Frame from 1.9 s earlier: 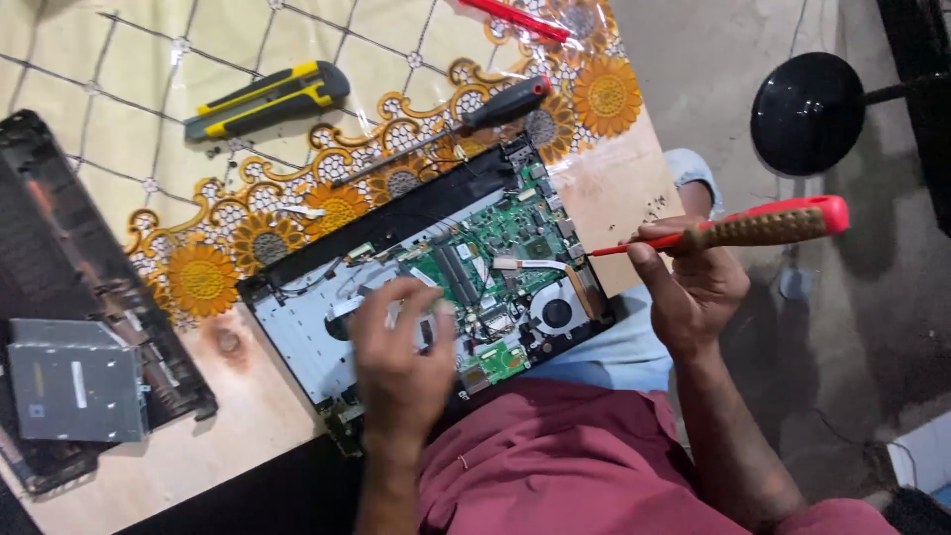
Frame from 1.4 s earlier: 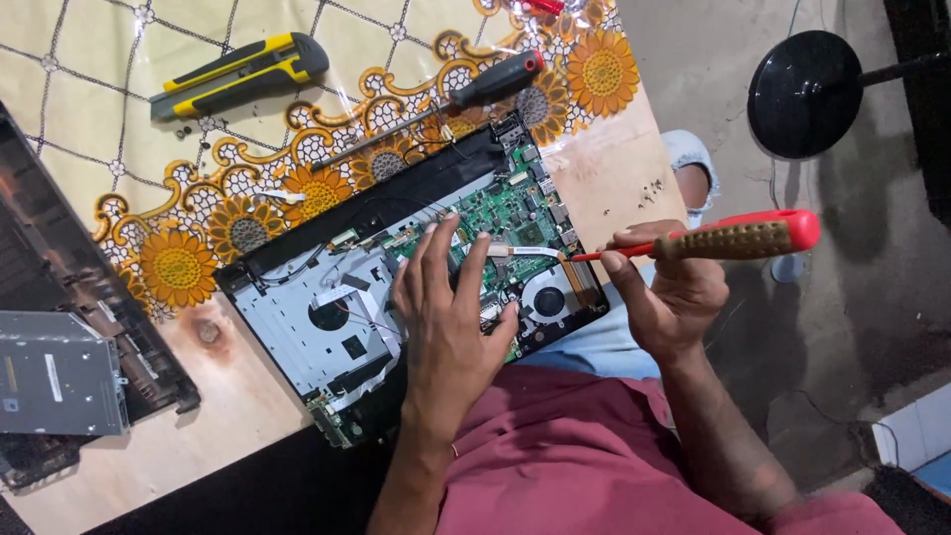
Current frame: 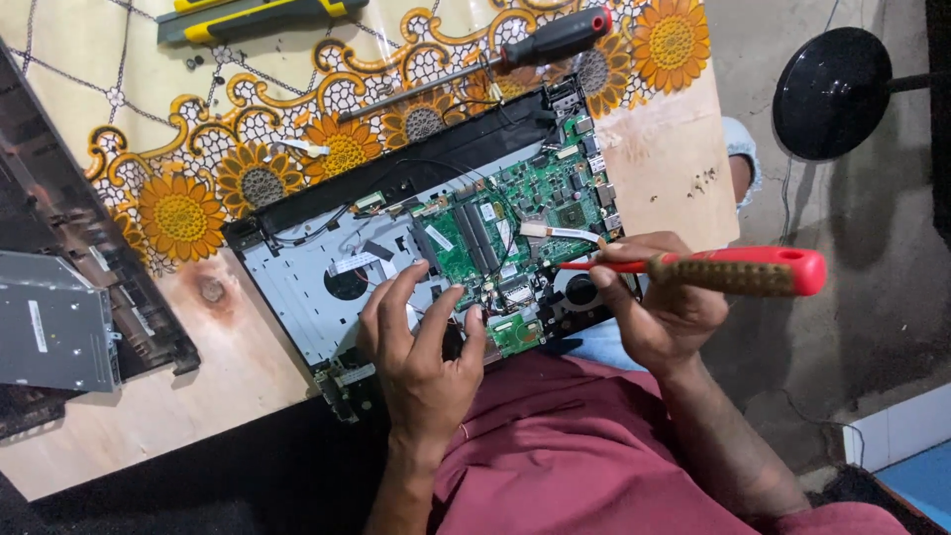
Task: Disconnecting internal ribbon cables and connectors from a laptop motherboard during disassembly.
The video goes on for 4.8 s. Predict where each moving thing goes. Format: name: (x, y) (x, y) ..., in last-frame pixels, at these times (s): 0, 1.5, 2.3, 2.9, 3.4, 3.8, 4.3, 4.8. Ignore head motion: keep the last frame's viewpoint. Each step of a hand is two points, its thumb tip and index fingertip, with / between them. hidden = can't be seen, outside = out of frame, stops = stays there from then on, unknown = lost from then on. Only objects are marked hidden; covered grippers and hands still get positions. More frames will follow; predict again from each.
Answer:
red screwdriver with tan grip: (688, 269) (568, 380) (532, 362) (523, 353) (515, 346) (513, 353) (480, 340) (494, 343)
left hand: (473, 311)/(463, 289) (543, 454)/(583, 430) (533, 392)/(510, 355) (545, 421)/(478, 413) (519, 400)/(497, 334) (507, 362)/(525, 322) (523, 346)/(501, 334) (496, 378)/(504, 330)
right hand: (596, 273)/(612, 256) (511, 334)/(502, 319) (522, 369)/(538, 310) (532, 369)/(482, 354) (519, 367)/(544, 325) (522, 396)/(541, 387) (515, 425)/(526, 419) (528, 460)/(515, 448)

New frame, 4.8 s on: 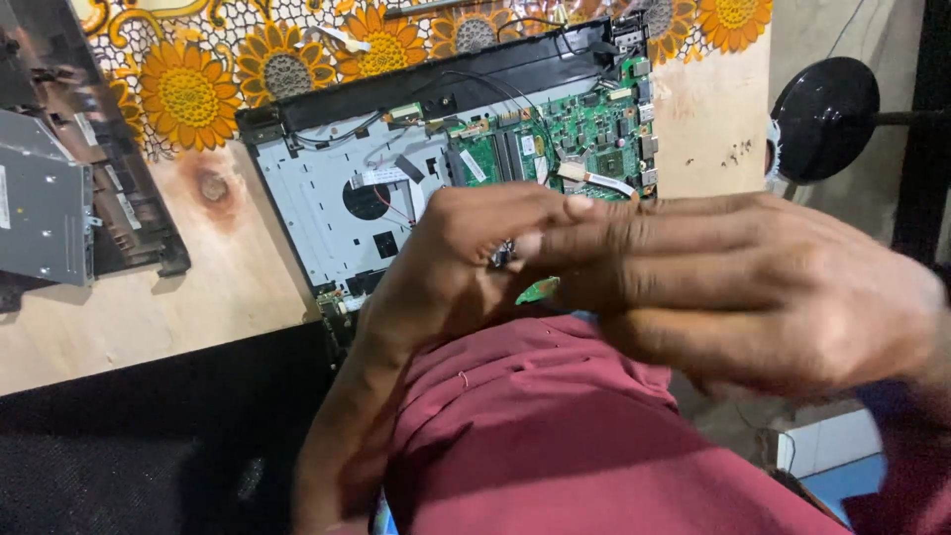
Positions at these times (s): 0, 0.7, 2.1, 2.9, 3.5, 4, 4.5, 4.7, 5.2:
red screwdriver with tan grip: (577, 236) (597, 243) (574, 240) (680, 236) (751, 259) (573, 218) (547, 219) (547, 211) (541, 200)
left hand: (565, 280)/(580, 229) (580, 256)/(569, 207) (577, 253)/(549, 189) (550, 217)/(538, 180) (528, 215)/(511, 208) (512, 221)/(509, 219) (497, 237)/(500, 234) (521, 272)/(523, 276) (545, 341)/(530, 344)
right hand: (632, 351)/(619, 337) (566, 313)/(590, 226) (569, 305)/(589, 205) (660, 266)/(775, 179) (863, 181)/(817, 163) (560, 238)/(552, 219) (533, 229)/(531, 210) (533, 221)/(532, 203) (532, 215)/(551, 210)

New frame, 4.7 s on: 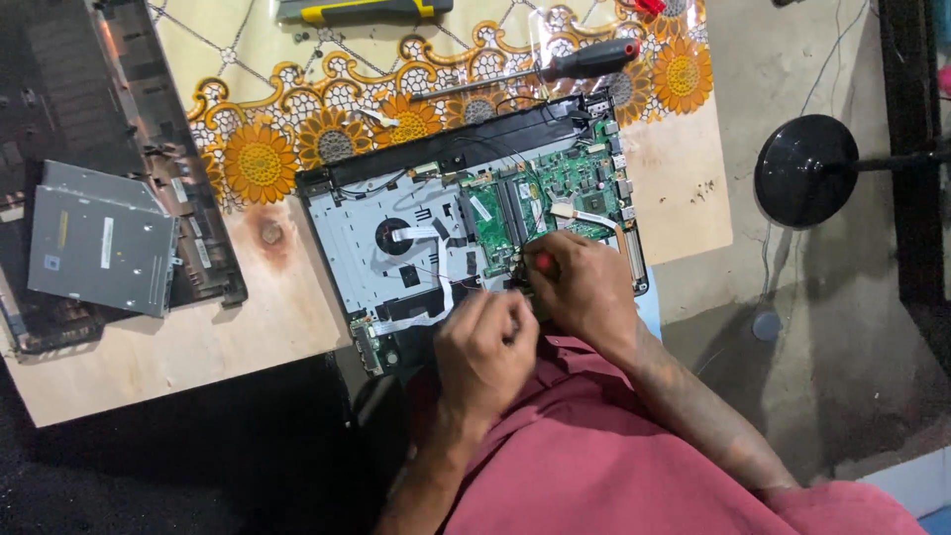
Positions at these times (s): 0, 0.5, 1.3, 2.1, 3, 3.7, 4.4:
red screwdriver with tan grip: (542, 262) (537, 254) (586, 315) (651, 348) (593, 348) (590, 351) (679, 286)
left hand: (521, 307)/(522, 309) (553, 377)/(541, 381) (537, 329)/(551, 331) (394, 220)/(389, 210) (292, 74)/(298, 62) (287, 74)/(295, 67) (384, 139)/(392, 122)
right hand: (532, 270)/(530, 256) (531, 266)/(546, 261) (560, 336)/(563, 318) (616, 359)/(618, 354) (588, 390)/(580, 384) (583, 391)/(578, 384) (635, 314)/(651, 318)

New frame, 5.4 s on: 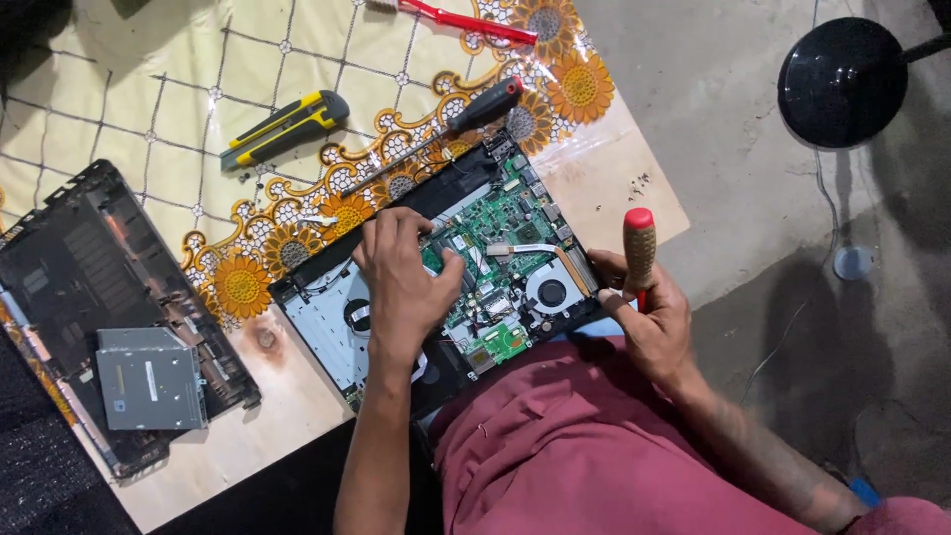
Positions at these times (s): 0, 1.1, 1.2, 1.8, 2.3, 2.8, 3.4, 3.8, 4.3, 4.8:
red screwdriver with tan grip: (640, 265) (638, 259) (638, 260) (637, 253) (723, 277) (630, 328) (608, 339) (575, 336) stops
left hand: (446, 253)/(432, 229) (464, 272)/(435, 228) (466, 277)/(437, 228) (464, 264)/(433, 236) (473, 277)/(459, 258) (540, 341)/(527, 326) (541, 340)/(530, 329) (532, 372)/(543, 351) (557, 396)/(584, 394) (577, 384)/(534, 344)
right hand: (596, 291)/(617, 303) (590, 289)/(613, 296) (590, 287)/(611, 294) (590, 284)/(610, 292) (675, 294)/(656, 287) (569, 333)/(584, 309) (561, 329)/(571, 326) (561, 342)/(553, 333) (576, 371)/(582, 357) (558, 339)/(563, 325)

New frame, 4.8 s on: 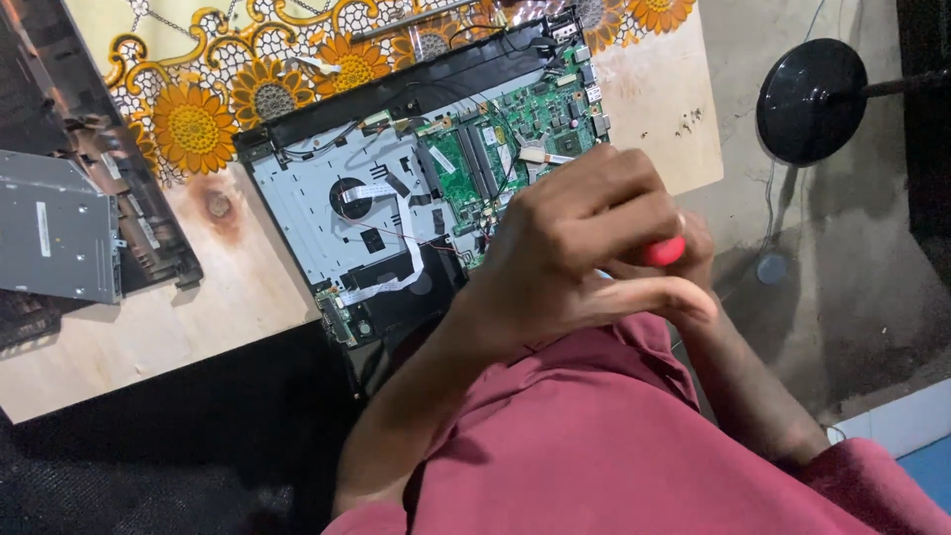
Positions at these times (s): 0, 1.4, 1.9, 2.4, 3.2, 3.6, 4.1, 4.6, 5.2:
red screwdriver with tan grip: (658, 250) hidden (668, 274) (662, 261) (627, 258) (637, 254) (654, 263) (622, 282) (648, 261)
left hand: (713, 296)/(668, 243) (659, 291)/(715, 262) (657, 297)/(704, 257) (660, 295)/(710, 245) (544, 257)/(545, 244) (559, 259)/(548, 251) (561, 259)/(553, 252) (564, 258)/(555, 253) (543, 235)/(542, 227)
right hand: (588, 265)/(597, 250) (609, 254)/(612, 234) (577, 270)/(582, 246) (591, 276)/(596, 254) (581, 254)/(582, 243) (580, 260)/(587, 246) (598, 256)/(598, 234) (581, 266)/(575, 256) (582, 259)/(587, 245)

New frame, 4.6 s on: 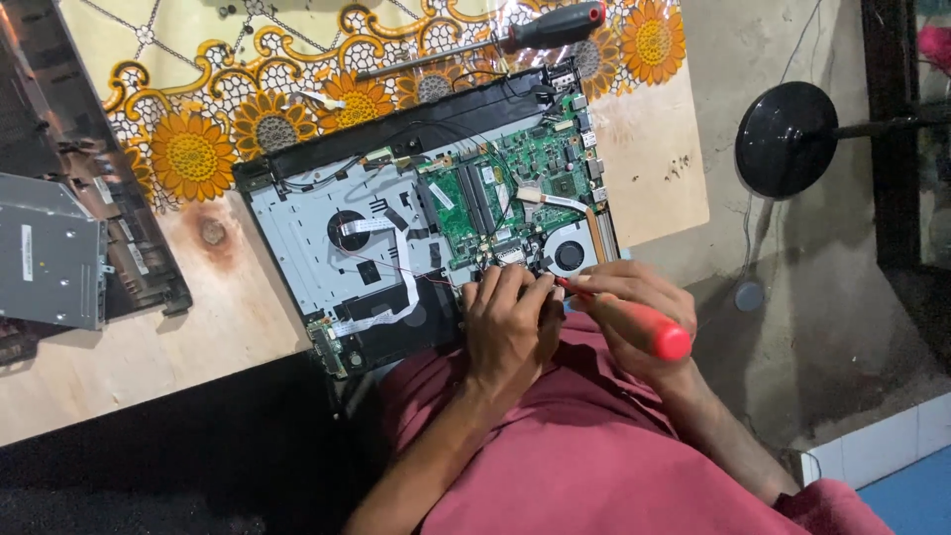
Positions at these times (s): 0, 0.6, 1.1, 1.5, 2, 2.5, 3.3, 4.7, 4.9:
red screwdriver with tan grip: (621, 314) (645, 293) (645, 306) (637, 323) (643, 314) (690, 249) (698, 297) (725, 336) (724, 334)
left hand: (561, 286)/(551, 280) (544, 263)/(541, 255) (547, 266)/(542, 253) (545, 269)/(543, 253) (546, 266)/(541, 252) (549, 269)/(542, 251) (558, 282)/(556, 257) (745, 358)/(732, 331) (689, 338)/(749, 338)
right hand: (581, 296)/(576, 285) (581, 288)/(587, 275) (579, 294)/(588, 285) (583, 297)/(580, 302) (574, 298)/(581, 285) (635, 268)/(635, 256) (622, 285)/(637, 275) (637, 267)/(639, 238) (669, 291)/(676, 240)

